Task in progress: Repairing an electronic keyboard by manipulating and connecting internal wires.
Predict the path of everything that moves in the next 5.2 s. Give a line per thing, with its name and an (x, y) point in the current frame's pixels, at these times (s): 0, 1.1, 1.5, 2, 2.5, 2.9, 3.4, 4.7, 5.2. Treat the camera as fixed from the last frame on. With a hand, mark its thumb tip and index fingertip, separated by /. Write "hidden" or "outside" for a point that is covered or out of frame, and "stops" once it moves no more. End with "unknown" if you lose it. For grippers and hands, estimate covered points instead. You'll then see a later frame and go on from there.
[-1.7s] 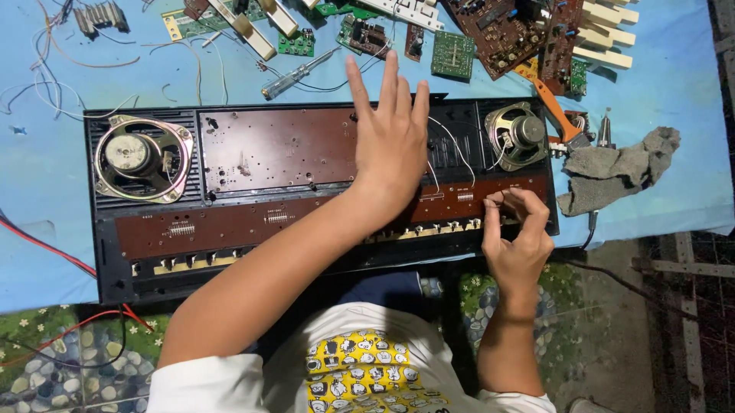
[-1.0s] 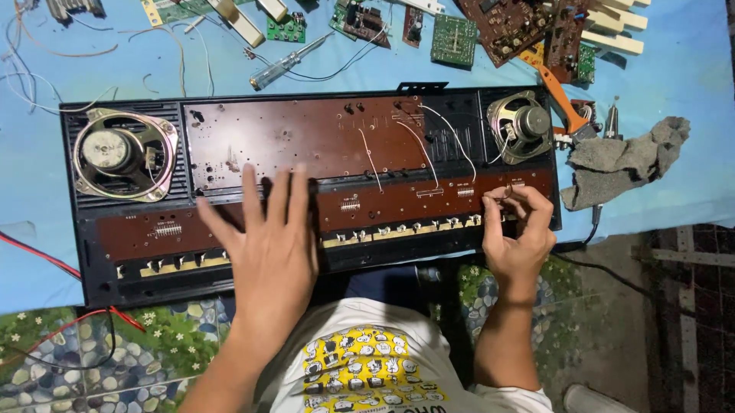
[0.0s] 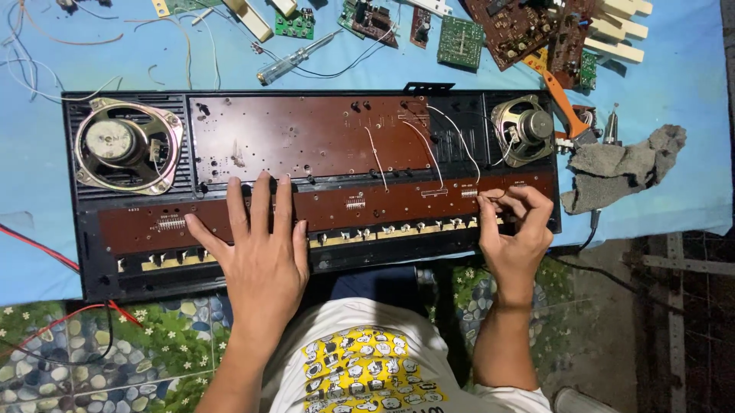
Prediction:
thin black wire: (331, 75) (331, 75) (331, 75) (299, 39) (270, 7) outside hidden outside outside
left hand: (303, 223)/(283, 178) (306, 218)/(288, 171) (308, 215)/(295, 172) (305, 212)/(288, 169) (304, 217)/(279, 172) (305, 216)/(277, 171) (304, 218)/(279, 173) (306, 226)/(279, 183) (300, 217)/(272, 167)
right hand: (484, 199)/(514, 191) (473, 172)/(508, 132) (430, 131)/(437, 104) (284, 77)/(279, 6) outside outside unknown

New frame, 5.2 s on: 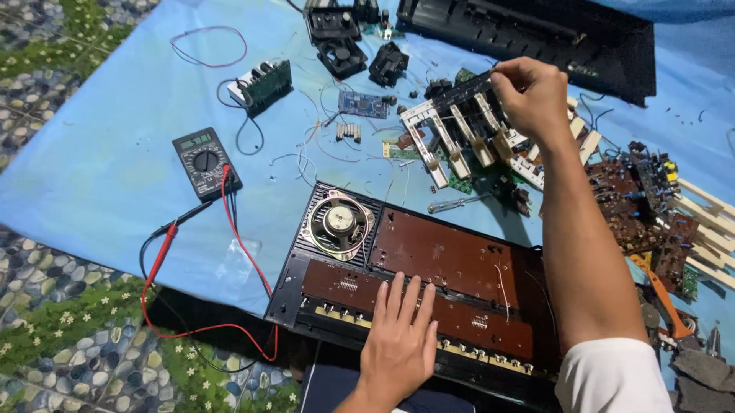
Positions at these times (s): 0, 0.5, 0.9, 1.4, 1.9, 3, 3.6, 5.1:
left hand: (435, 331)/(430, 287) (432, 320)/(429, 275) (439, 328)/(434, 289) (437, 333)/(435, 294) (444, 335)/(444, 298) (448, 333)/(445, 298) (460, 324)/(461, 286) (455, 323)/(451, 288)
right hand: (498, 77)/(496, 73) (526, 35)/(523, 28) (686, 65)/(697, 80) outside outside (699, 50)/(686, 52) (586, 61)/(579, 75) (408, 162)/(406, 158)

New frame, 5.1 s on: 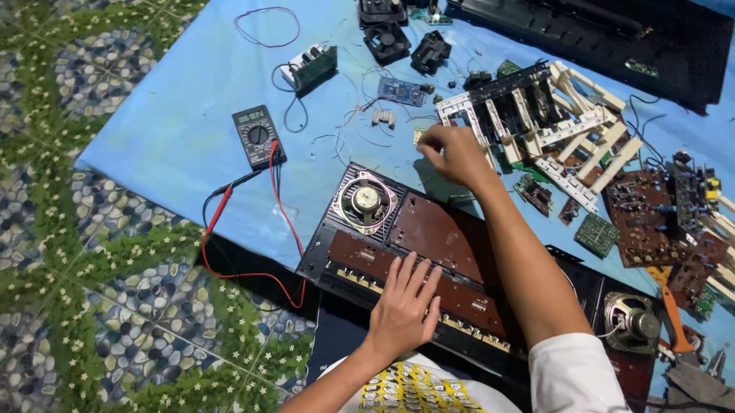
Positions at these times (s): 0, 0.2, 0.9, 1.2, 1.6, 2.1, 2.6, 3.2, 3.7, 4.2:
long red wire: (268, 26) (268, 26) (268, 26) (268, 26) (268, 26) (268, 26) (268, 26) (286, 64) (350, 135) (519, 323)
left hand: (436, 301)/(437, 268) (436, 302)/(436, 269) (435, 301)/(432, 269) (434, 300)/(432, 269) (431, 301)/(429, 269) (429, 301)/(421, 260) (267, 110)/(267, 96) (260, 81)/(261, 67) (217, 4)/(218, 8) (428, 305)/(434, 306)
right hand: (421, 149)/(420, 146) (431, 141)/(427, 129) (365, 136)/(372, 135) (369, 133)/(377, 133) (387, 126)/(388, 121) (450, 169)/(449, 160) (421, 146)/(421, 135) (493, 263)/(496, 237) (489, 282)/(488, 265) (507, 323)/(511, 294)

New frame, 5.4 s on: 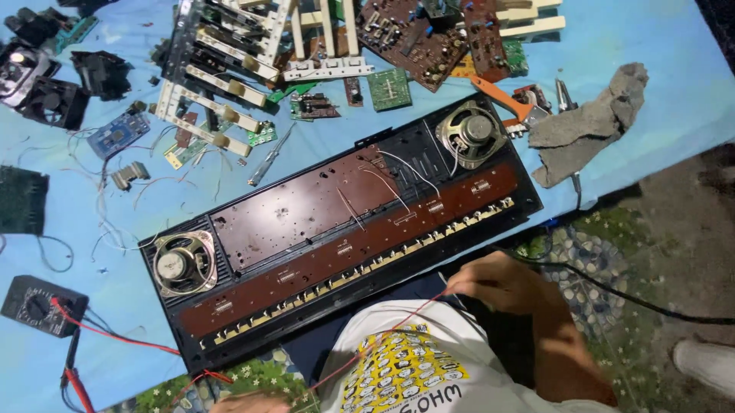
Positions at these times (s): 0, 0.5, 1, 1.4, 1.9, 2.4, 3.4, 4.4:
long red wire: (379, 340) (378, 295) (427, 273) (428, 268) (415, 253) (481, 311) (455, 282) (427, 259)
left hand: (290, 396)/(288, 404) (314, 352)/(316, 352) (348, 343)/(350, 342) (350, 349)/(355, 345) (327, 323)/(327, 318) (411, 342)/(412, 342) (417, 337)/(416, 335) (420, 337)/(421, 339)
right hand: (455, 290)/(442, 294) (457, 260)/(448, 253) (523, 198)/(522, 192) (533, 187)/(531, 180) (532, 192)/(530, 183) (543, 182)/(547, 171) (448, 201)/(441, 195) (404, 185)/(401, 182)

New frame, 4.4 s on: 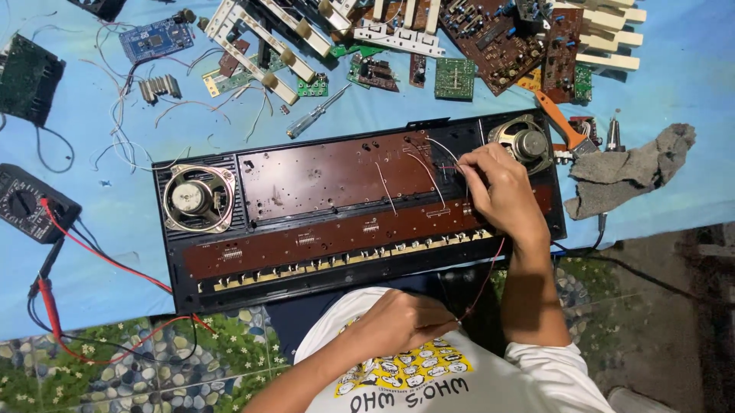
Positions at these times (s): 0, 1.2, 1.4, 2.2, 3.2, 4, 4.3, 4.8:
long red wire: (496, 255) (507, 263) (458, 244) (497, 243) (498, 249) (470, 269) (437, 231) (375, 226)
left hand: (449, 326)/(447, 327) (364, 309)/(372, 303) (358, 325)/(368, 318) (385, 334)/(383, 333) (380, 332)/(387, 322) (356, 317)/(357, 307) (345, 311)/(340, 284) (401, 325)/(389, 319)
right hand: (465, 170)/(463, 165) (679, 187)/(692, 180) (603, 205)/(616, 197) (446, 335)/(438, 322) (434, 329)/(431, 332) (420, 340)/(418, 340) (424, 291)/(423, 303) (378, 244)/(371, 229)

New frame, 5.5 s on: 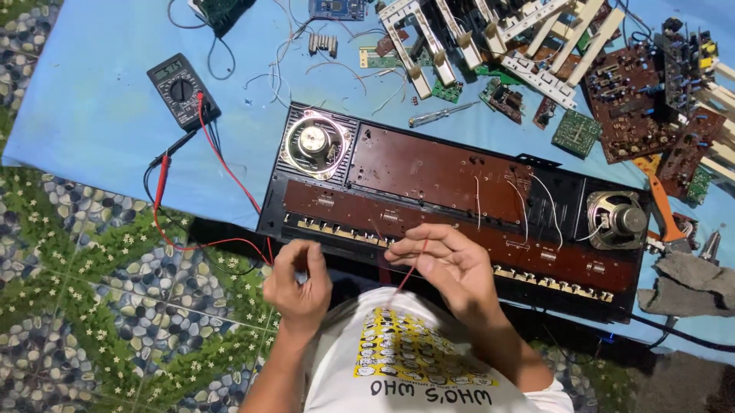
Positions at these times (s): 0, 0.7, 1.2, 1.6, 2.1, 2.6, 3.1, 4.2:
long red wire: (411, 266) (373, 227) (337, 124) (314, 98) (307, 90) (305, 89) (303, 93) (299, 94)
left hand: (313, 244)/(312, 241) (346, 257)/(358, 276) (288, 167)/(275, 193) (270, 149)/(255, 186) (265, 147)/(260, 183) (268, 150)/(268, 184) (266, 154)/(268, 187) (263, 157)/(269, 189)
right hand: (421, 262)/(412, 233) (420, 219)/(411, 208) (400, 106)/(395, 102) (387, 92)/(383, 87) (379, 95)/(371, 88) (381, 95)/(372, 90) (384, 99)/(373, 90) (378, 96)/(368, 90)

